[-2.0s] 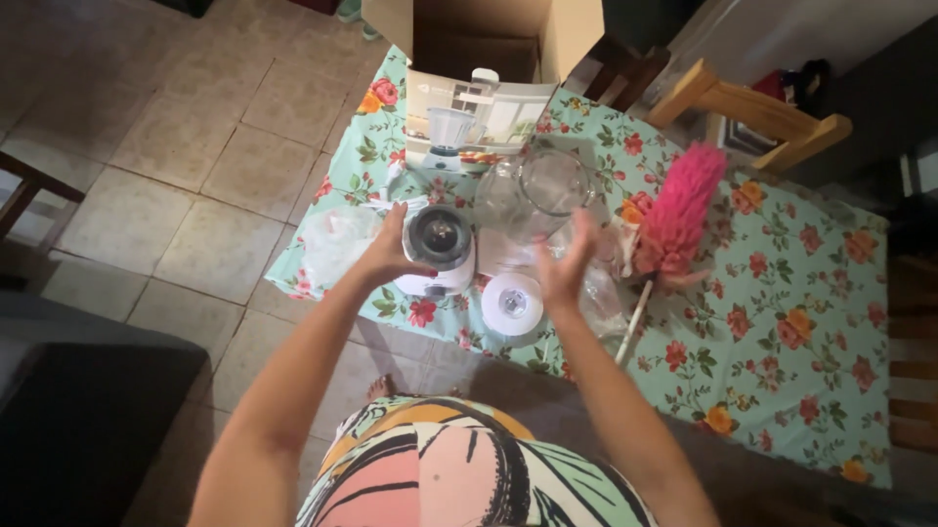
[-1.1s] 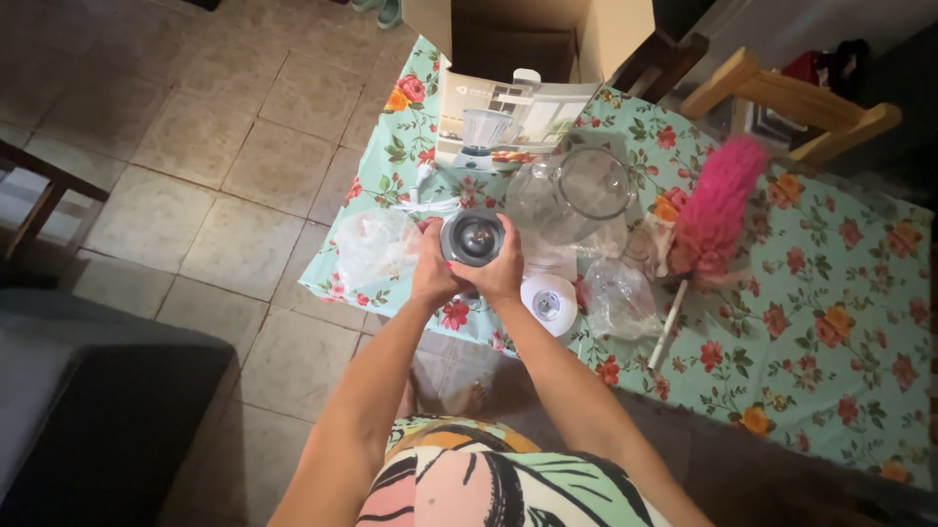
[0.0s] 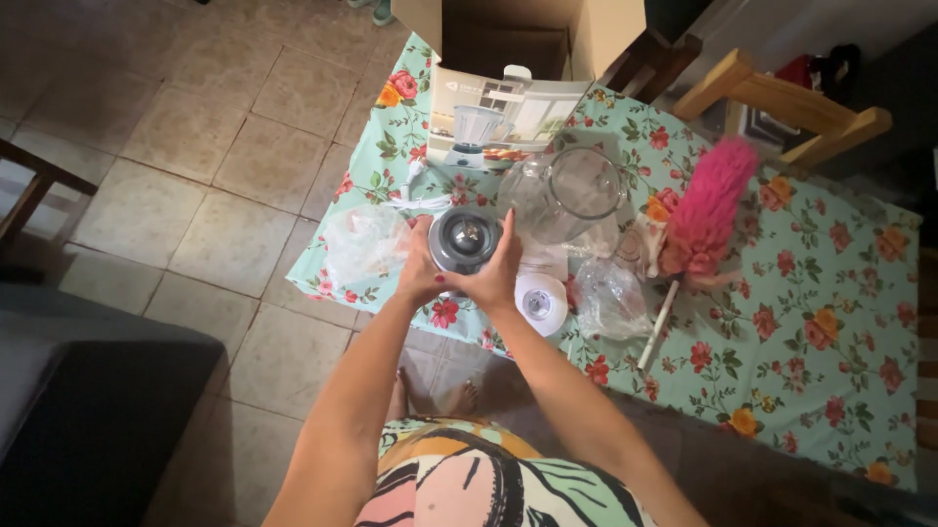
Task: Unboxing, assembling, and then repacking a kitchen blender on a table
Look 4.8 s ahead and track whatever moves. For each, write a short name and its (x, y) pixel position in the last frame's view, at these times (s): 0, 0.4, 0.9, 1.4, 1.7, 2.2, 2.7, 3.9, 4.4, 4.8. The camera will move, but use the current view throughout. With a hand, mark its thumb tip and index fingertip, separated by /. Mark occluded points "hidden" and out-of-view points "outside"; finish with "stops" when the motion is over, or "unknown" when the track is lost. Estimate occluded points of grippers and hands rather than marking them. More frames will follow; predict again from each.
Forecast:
gray blender blade assembly: (465, 239) (465, 240) (460, 240) (464, 237) (462, 238) (466, 221) (510, 231) (607, 329) (613, 339) (622, 342)
left hand: (469, 281)/(438, 224) (472, 283)/(443, 233) (465, 284)/(437, 233) (470, 284)/(441, 232) (469, 282)/(439, 232) (467, 287)/(436, 237) (467, 289)/(437, 233) (530, 332)/(541, 318) (573, 338)/(580, 327) (580, 304)/(587, 284)
right hand: (433, 278)/(513, 213) (449, 270)/(514, 199) (429, 276)/(515, 207) (440, 267)/(517, 198) (439, 270)/(517, 203) (441, 253)/(522, 186) (484, 259)/(581, 204) (577, 342)/(661, 319) (581, 353)/(661, 327) (595, 359)/(677, 335)

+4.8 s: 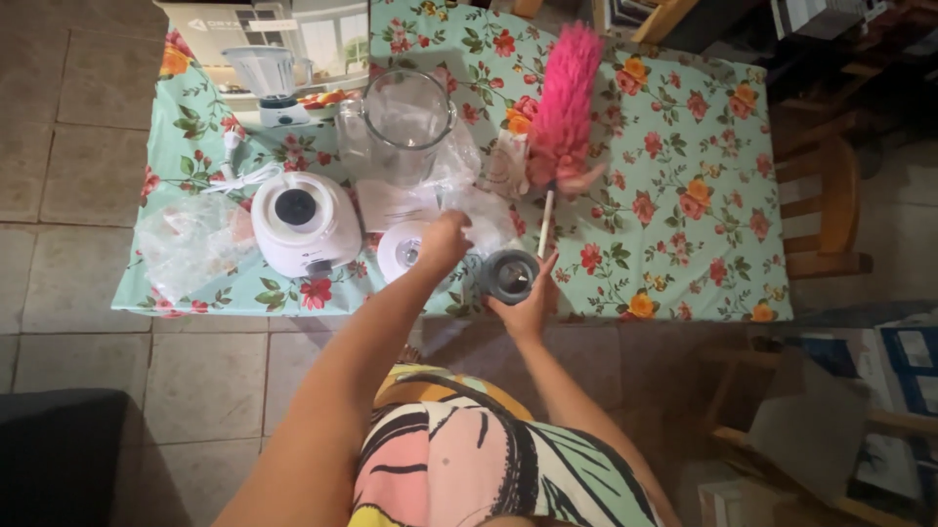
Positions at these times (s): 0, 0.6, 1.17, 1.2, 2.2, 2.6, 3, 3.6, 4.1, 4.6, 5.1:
gray blender blade assembly: (509, 275) (493, 274) (483, 282) (483, 282) (497, 273) (508, 271) (512, 270) (508, 258) (504, 250) (521, 233) (544, 223)
small bubble wrap bag: (487, 220) (482, 225) (467, 234) (467, 235) (472, 218) (473, 215) (477, 202) (488, 210) (477, 240) (510, 214) (537, 211)
left hand: (469, 246)/(470, 225) (443, 214)/(437, 207) (445, 225)/(448, 222) (438, 223)/(446, 224) (436, 242)/(451, 191) (442, 241)/(458, 186) (469, 256)/(494, 208) (504, 284)/(544, 254) (540, 306)/(571, 282) (502, 283)/(498, 265) (516, 286)/(514, 280)
right hand: (490, 298)/(558, 253) (474, 292)/(536, 246) (494, 245)/(503, 231) (496, 243)/(504, 232) (479, 308)/(528, 251) (489, 298)/(531, 248) (499, 315)/(527, 238) (490, 291)/(522, 246) (547, 264)/(543, 263) (536, 238)/(541, 234) (574, 217)/(552, 216)

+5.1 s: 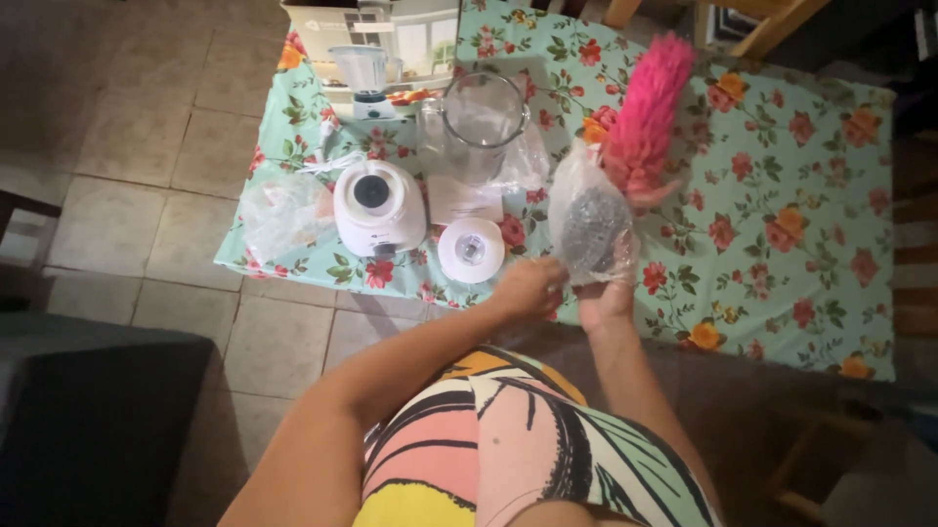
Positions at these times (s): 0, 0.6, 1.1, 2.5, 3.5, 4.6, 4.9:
gray blender blade assembly: (595, 228) (562, 247) (541, 226) (558, 240) (544, 249) (561, 249) (561, 249)
small bubble wrap bag: (591, 217) (567, 249) (560, 243) (555, 242) (549, 250) (564, 248) (564, 248)
left hand: (561, 290)/(560, 284) (524, 215)/(550, 228) (547, 261)/(544, 240) (547, 257)/(542, 233) (461, 288)/(459, 250) (329, 230)/(317, 205) (320, 251)/(321, 239)
right hand: (626, 225)/(606, 224) (546, 260)/(593, 233) (564, 289)/(638, 255) (598, 258)/(589, 249) (564, 266)/(571, 265) (465, 267)/(495, 228) (458, 271)/(493, 234)

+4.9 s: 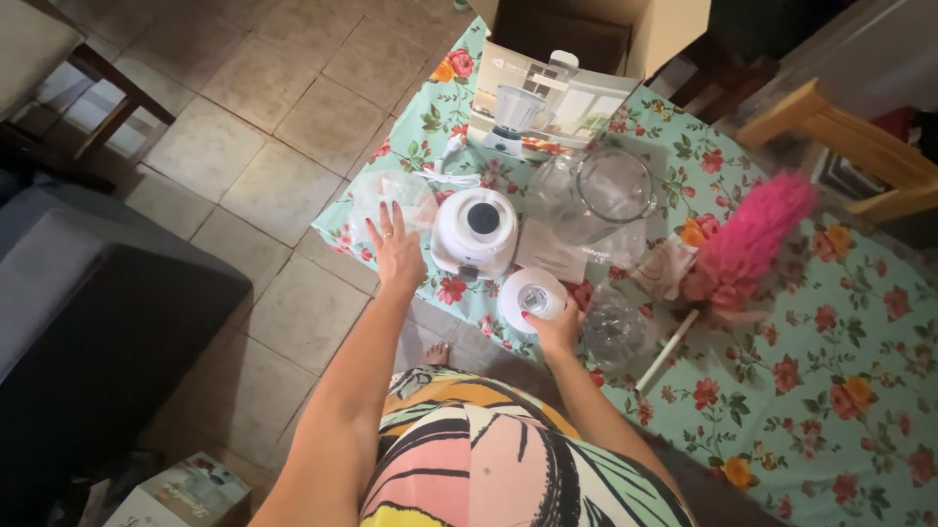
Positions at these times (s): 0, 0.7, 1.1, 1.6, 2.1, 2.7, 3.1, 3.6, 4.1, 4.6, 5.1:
white round blender lid: (532, 300) (534, 305) (562, 297) (612, 306) (616, 280) (622, 279) (621, 296) (649, 292) (685, 310) (637, 319) (608, 293)
small bubble wrap bag: (391, 208) (440, 187) (500, 211) (557, 245) (592, 259) (591, 261) (599, 280) (640, 295) (662, 319) (631, 316) (616, 287)
left hand: (412, 252)/(416, 241) (440, 209)/(386, 175) (503, 232)/(518, 203) (589, 268)/(604, 248) (604, 314)/(622, 299) (620, 308)/(621, 299) (647, 365)/(647, 367) (634, 296)/(617, 267) (606, 374)/(605, 372) (623, 303)/(621, 281) (609, 294)/(590, 275)
right hand: (522, 317)/(566, 294) (521, 318)/(565, 303) (548, 312)/(578, 298) (566, 324)/(608, 303) (593, 322)/(608, 300) (608, 308)/(616, 297) (644, 313)/(644, 298) (676, 313)/(663, 297) (700, 320)/(681, 299) (713, 327)/(683, 304) (635, 336)/(658, 299)

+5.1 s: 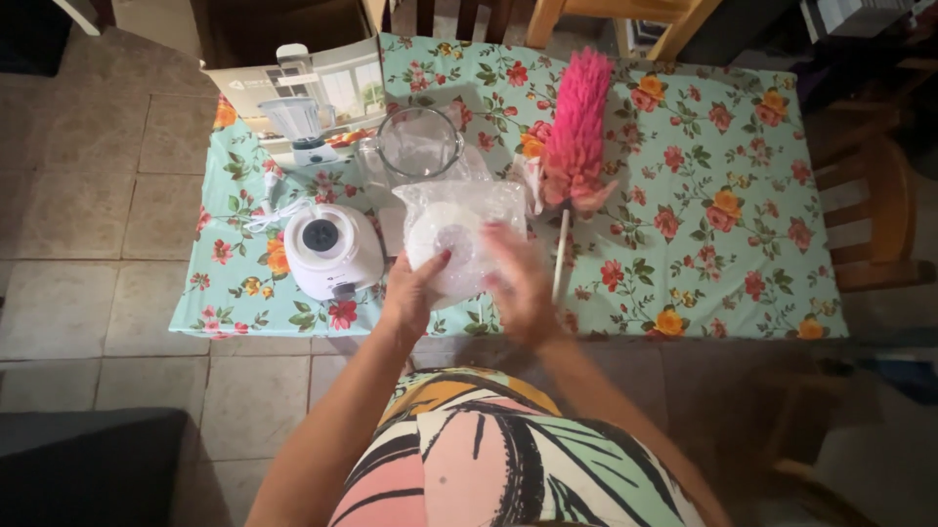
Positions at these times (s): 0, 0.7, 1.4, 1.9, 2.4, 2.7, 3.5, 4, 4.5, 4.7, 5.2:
white round blender lid: (447, 249) (452, 283) (503, 271) (511, 259) (516, 257) (511, 255) (482, 238) stops
glass blender jar: (416, 148) (416, 148) (416, 148) (416, 148) (416, 148) (416, 148) (410, 158) (444, 178) (426, 239) (414, 240) (429, 243)
small bubble wrap bag: (462, 237) (449, 277) (503, 276) (511, 262) (517, 260) (512, 258) (485, 241) stops
large bubble wrap bag: (454, 167) (454, 167) (454, 167) (454, 167) (454, 167) (454, 167) (454, 167) (406, 156) (342, 125) (338, 111) (362, 166)
left hand: (453, 248)/(436, 239) (460, 281)/(437, 225) (490, 260)/(469, 249) (497, 256)/(481, 249) (502, 255)/(487, 242) (499, 251)/(476, 232) (354, 194)/(345, 178) (385, 177)/(386, 155) (317, 79)/(327, 32) (333, 84)/(378, 55) (362, 222)/(350, 159)
right hand: (478, 275)/(481, 233) (447, 296)/(469, 245) (530, 273)/(541, 263) (537, 256)/(542, 240) (546, 256)/(548, 244) (542, 253)/(552, 239) (444, 170)/(456, 160) (474, 210)/(485, 184) (463, 259)/(468, 220) (448, 262)/(438, 231) (462, 265)/(472, 235)

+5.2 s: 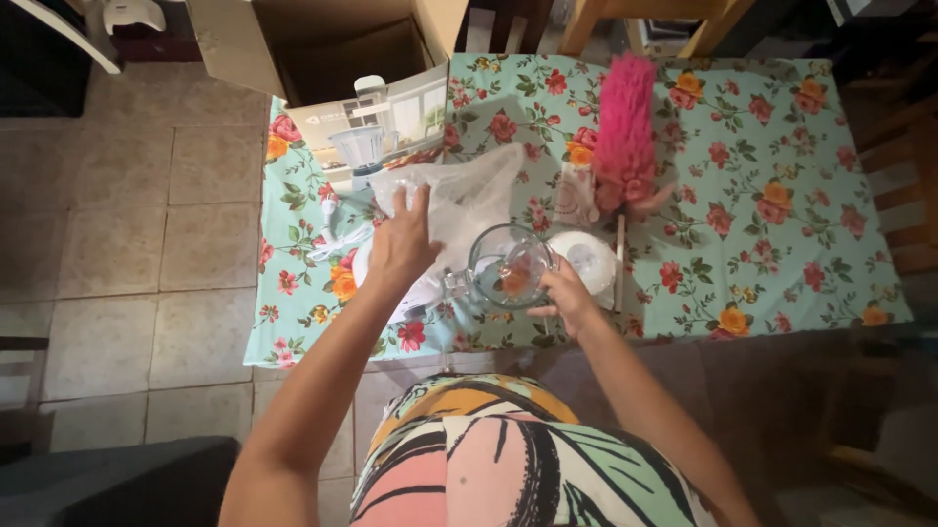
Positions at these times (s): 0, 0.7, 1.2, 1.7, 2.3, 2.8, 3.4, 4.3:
glass blender jar: (507, 268) (500, 268) (532, 272) (591, 170) (550, 186) (558, 215) (560, 200) (507, 186)
large bubble wrap bag: (457, 202) (464, 199) (464, 194) (472, 208) (502, 154) (531, 209) (553, 223) (536, 188)
left hand: (441, 252)/(427, 191) (404, 188)/(412, 165) (431, 201)/(413, 127) (470, 216)/(477, 110) (585, 231)/(651, 136) (630, 348)/(684, 336) (496, 226)/(480, 196) (451, 208)/(451, 223)
right hand: (540, 287)/(543, 255) (489, 322)/(495, 219) (546, 326)/(566, 209) (651, 233)/(710, 111) (552, 277)/(612, 184) (573, 239)/(630, 169) (588, 194)/(641, 143) (813, 146)/(819, 122)

